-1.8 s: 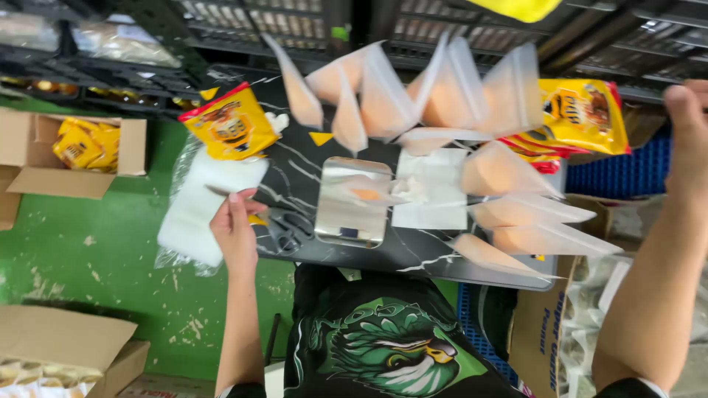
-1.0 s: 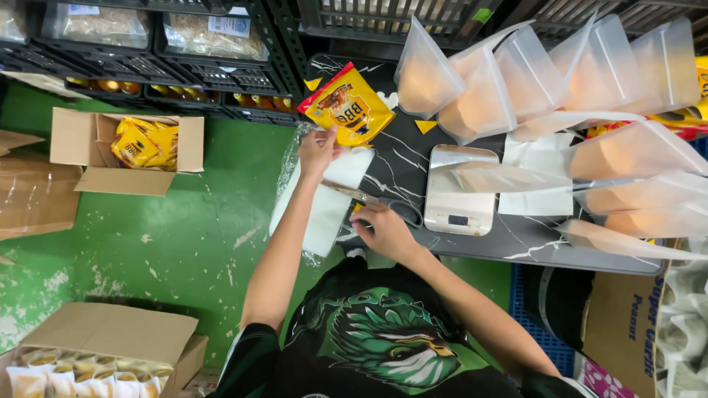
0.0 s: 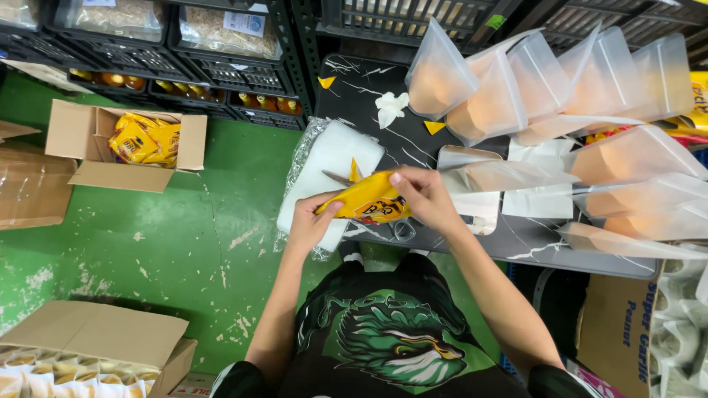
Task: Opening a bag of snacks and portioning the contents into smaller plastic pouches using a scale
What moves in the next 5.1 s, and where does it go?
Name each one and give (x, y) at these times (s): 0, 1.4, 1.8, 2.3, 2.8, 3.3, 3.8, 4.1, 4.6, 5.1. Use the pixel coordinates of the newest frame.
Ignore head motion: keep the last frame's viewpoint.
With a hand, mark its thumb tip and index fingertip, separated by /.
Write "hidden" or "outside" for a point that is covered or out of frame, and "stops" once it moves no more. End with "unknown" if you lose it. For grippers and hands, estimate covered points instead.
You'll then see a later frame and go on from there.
yellow BBQ snack bag: (368, 199) (371, 219) (358, 215) (339, 213) (330, 218) (327, 225) (339, 218) (324, 226) (332, 220) (326, 221)
gray-handled scissors: (345, 181) (345, 181) (345, 181) (345, 181) (345, 181) (345, 181) (345, 181) (345, 181) (385, 204) (384, 209)
left hand: (347, 203)/(350, 193) (365, 198)/(366, 197) (336, 193)/(341, 199) (301, 186)/(305, 189) (287, 191)/(295, 193) (287, 194)/(295, 199) (303, 203)/(303, 211) (315, 223)/(312, 200) (325, 220)/(315, 213) (323, 214)/(312, 214)
right hand: (391, 175)/(378, 185) (384, 201)/(374, 205) (377, 229)/(373, 199) (380, 223)/(371, 222) (381, 217)/(381, 220) (369, 231)/(371, 234) (378, 231)/(384, 187) (347, 229)/(344, 228) (395, 220)/(394, 200) (401, 235)/(392, 201)

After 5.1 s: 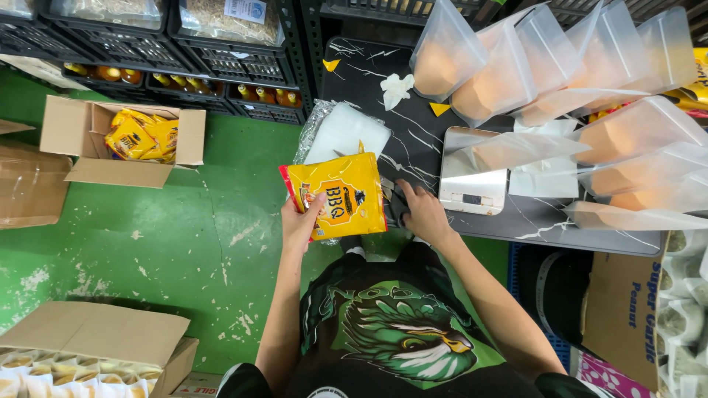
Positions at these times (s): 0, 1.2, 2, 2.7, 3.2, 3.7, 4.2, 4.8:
yellow BBQ snack bag: (336, 198) (329, 193) (333, 193) (339, 195) (336, 194) (360, 174) (526, 173) outside
gray-handled scissors: (391, 190) (408, 214) (407, 215) (408, 210) (402, 195) (361, 143) (380, 175) (380, 175)
left hand: (333, 190)/(321, 192) (325, 185)/(315, 186) (328, 185)/(319, 187) (332, 187)/(324, 186) (326, 188)/(322, 185) (352, 184)/(336, 158) (529, 211)/(492, 170) (578, 193)/(555, 139)
right hand: (409, 215)/(399, 181) (413, 247)/(412, 211) (413, 245)/(412, 213) (414, 243)/(413, 208) (409, 226)/(410, 196) (386, 207)/(395, 193) (486, 204)/(452, 189) outside/(696, 131)

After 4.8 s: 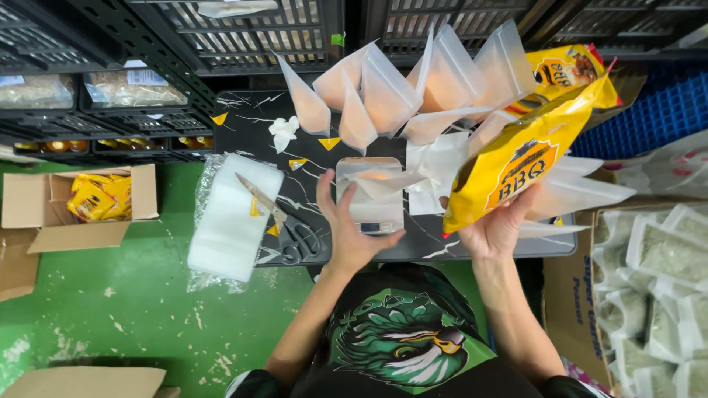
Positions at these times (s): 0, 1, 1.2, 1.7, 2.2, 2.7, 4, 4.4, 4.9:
yellow BBQ snack bag: (520, 157) (469, 157) (445, 162) (417, 153) (421, 156) (410, 153) (428, 144) (443, 141) (451, 134)
left hand: (406, 229)/(356, 186) (415, 197)/(385, 165) (415, 196)/(384, 164) (413, 191)/(367, 162) (416, 190)/(374, 163) (418, 192)/(373, 163) (408, 188)/(356, 168) (404, 183)/(351, 166) (415, 194)/(358, 160)
right hand: (538, 187)/(494, 156) (468, 189)/(492, 157) (451, 190)/(469, 147) (438, 178)/(448, 123) (441, 174)/(449, 132) (426, 174)/(432, 119) (432, 165)/(443, 148) (451, 160)/(449, 155) (465, 163)/(435, 167)

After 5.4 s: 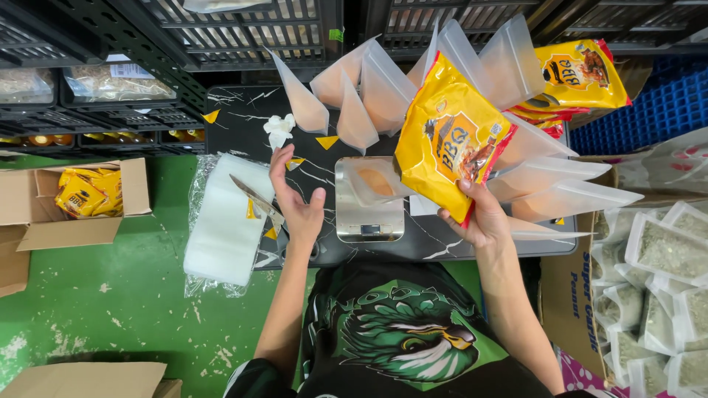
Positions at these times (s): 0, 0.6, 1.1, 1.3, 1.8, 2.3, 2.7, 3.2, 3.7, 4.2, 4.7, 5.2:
yellow BBQ snack bag: (451, 138) (455, 133) (458, 126) (460, 128) (481, 149) (316, 149) (253, 163) (264, 108) (270, 103) stops
gray-handled scissors: (272, 214) (272, 214) (272, 214) (272, 214) (272, 214) (272, 214) (272, 214) (272, 214) (260, 220) (257, 229) (254, 207) (243, 246)
clear plastic pouch: hidden hidden hidden hidden hidden hidden hidden hidden hidden (244, 215) (240, 216) (224, 218)
left hand: (323, 188)/(290, 152) (310, 175)/(329, 180) (308, 170)/(327, 173) (310, 170)/(327, 173) (332, 181)/(329, 181) (337, 255)/(244, 150) (291, 201)/(259, 160) (303, 139)/(238, 100) (230, 160)/(236, 166) (225, 226)/(199, 213) (211, 225)/(199, 219) (180, 225)/(176, 224)
right hand: (466, 176)/(447, 168) (463, 172)/(458, 161) (471, 171)/(455, 168) (480, 169)/(451, 164) (481, 181)/(460, 164) (356, 176)/(314, 198) (281, 177)/(266, 194) (309, 194)/(298, 197) (277, 216)/(285, 228) (274, 215)/(263, 192) (279, 207)/(276, 178) (259, 221)/(265, 220)

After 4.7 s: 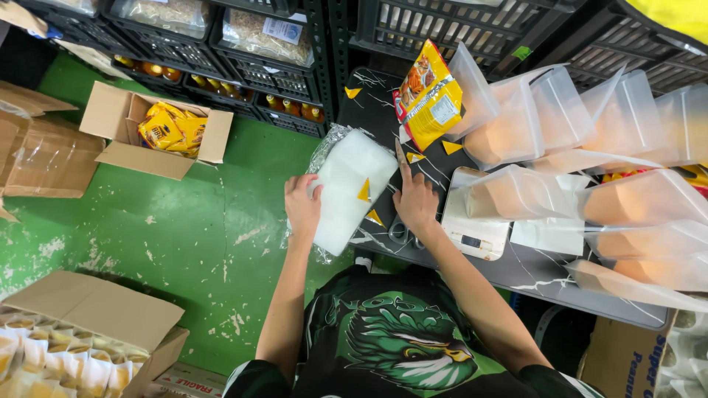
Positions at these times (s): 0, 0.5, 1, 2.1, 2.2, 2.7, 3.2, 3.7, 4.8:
gray-handled scissors: (405, 182) (403, 215) stops
clear plastic pouch: (352, 190) (348, 186) (333, 201) (275, 275) (282, 267) (295, 243) (281, 246) (269, 212) (402, 181)
left hand: (321, 189)/(317, 180) (317, 178)/(316, 177) (301, 207)/(282, 183) (330, 260)/(324, 266) (331, 261)/(327, 267) (335, 255)/(333, 257) (329, 256)/(326, 259) (327, 241)/(320, 237) (357, 162)/(348, 146)
right hand: (398, 193)/(405, 165) (371, 200)/(377, 201) (356, 188)/(353, 194) (319, 259)/(303, 253) (320, 252)/(302, 250) (331, 247)/(323, 254) (332, 236)/(323, 243) (326, 235)/(316, 243) (424, 205)/(427, 184)

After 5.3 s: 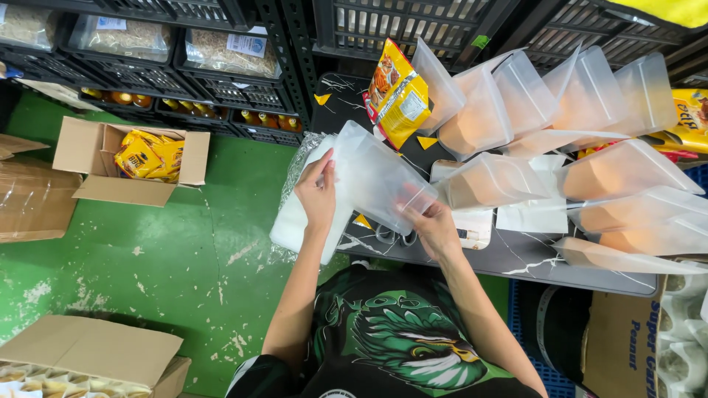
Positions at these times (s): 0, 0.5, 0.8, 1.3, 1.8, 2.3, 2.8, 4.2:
clear pouch with orange powder: (489, 182) (489, 182) (489, 182) (489, 182) (489, 182) (489, 182) (501, 195) (554, 193)
clear plastic pouch: (378, 177) (375, 183) (373, 191) (369, 196) (361, 200) (411, 190) (476, 227) (475, 186)
left hand: (334, 160)/(333, 149) (328, 177)/(323, 177) (319, 185)/(313, 183) (306, 182)/(309, 187) (389, 252)/(424, 200) (416, 219)/(426, 172) (474, 260)/(485, 212) (474, 225)/(486, 140)
right hand: (395, 203)/(399, 191) (401, 210)/(404, 193) (407, 213)/(408, 196) (401, 219)/(401, 199) (397, 221)/(401, 212) (541, 224)/(534, 216) (469, 204)/(545, 178) (561, 219)/(542, 165)

